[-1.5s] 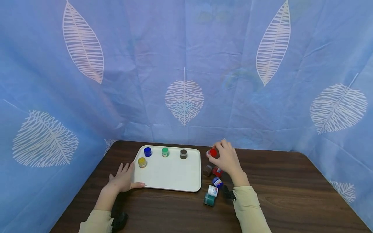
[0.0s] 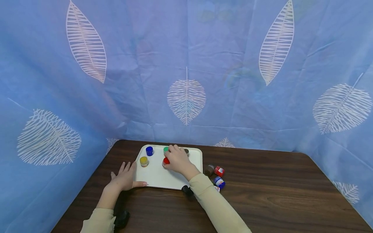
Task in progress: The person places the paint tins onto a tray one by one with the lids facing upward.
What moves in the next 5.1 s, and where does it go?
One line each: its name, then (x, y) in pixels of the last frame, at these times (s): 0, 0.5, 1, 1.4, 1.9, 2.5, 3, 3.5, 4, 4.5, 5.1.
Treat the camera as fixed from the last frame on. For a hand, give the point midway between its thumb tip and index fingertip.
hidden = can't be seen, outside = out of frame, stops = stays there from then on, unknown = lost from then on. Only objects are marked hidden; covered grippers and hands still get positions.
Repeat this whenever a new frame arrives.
red paint tin: (219, 171) (219, 171) (219, 171) (219, 171) hidden hidden (218, 169) (218, 166) (214, 162) (203, 159) (186, 162)
right hand: (169, 161) (167, 161) (166, 160) (174, 161) (194, 161) (217, 167) (221, 170) (221, 168) (217, 162) (205, 159) (189, 161)

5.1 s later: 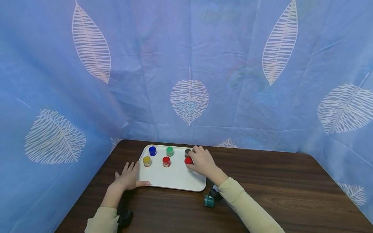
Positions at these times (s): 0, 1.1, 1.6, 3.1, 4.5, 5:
blue paint tin: hidden hidden hidden (223, 182) (222, 175) (214, 170)
right hand: (192, 161) (191, 162) (195, 161) (226, 182) (225, 175) (217, 170)

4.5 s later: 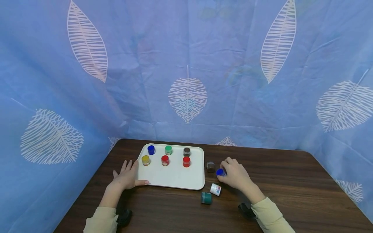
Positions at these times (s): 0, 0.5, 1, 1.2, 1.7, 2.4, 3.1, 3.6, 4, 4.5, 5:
blue paint tin: (221, 173) (212, 169) (196, 170) (189, 170) (175, 170) (158, 169) (147, 170) (144, 172) stops
right hand: (224, 173) (215, 169) (199, 169) (192, 170) (178, 170) (161, 168) (150, 169) (146, 171) (146, 170) (151, 170) (163, 168)

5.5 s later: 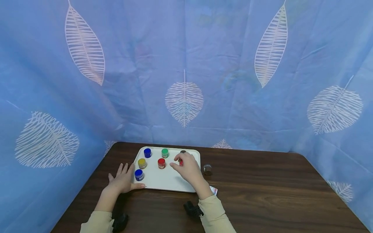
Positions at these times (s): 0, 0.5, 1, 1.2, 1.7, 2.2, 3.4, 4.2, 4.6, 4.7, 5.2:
brown paint tin: (207, 170) (207, 170) (207, 170) (207, 170) (207, 167) (208, 165) (192, 156) (167, 169) (161, 174) (161, 175) (160, 177)
right hand: (176, 163) (197, 159) (210, 162) (211, 165) (211, 170) (212, 167) (196, 156) (170, 169) (165, 173) stops

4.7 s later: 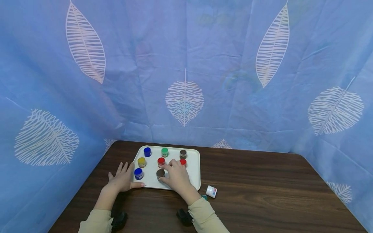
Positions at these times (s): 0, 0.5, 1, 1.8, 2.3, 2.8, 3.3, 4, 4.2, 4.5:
right hand: (164, 173) (163, 175) (164, 173) (174, 173) (185, 177) (197, 180) (208, 185) (213, 191) stops

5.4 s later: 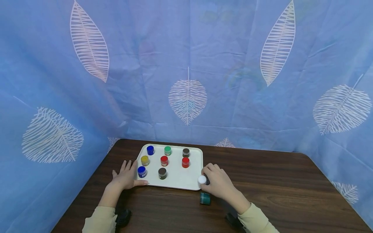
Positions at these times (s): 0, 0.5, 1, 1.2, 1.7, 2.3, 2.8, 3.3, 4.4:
white paint tin: (202, 180) (190, 176) (182, 175) stops
right hand: (206, 180) (193, 175) (186, 175) (183, 174) (182, 174) (183, 174) (185, 171) (191, 173) (203, 195)

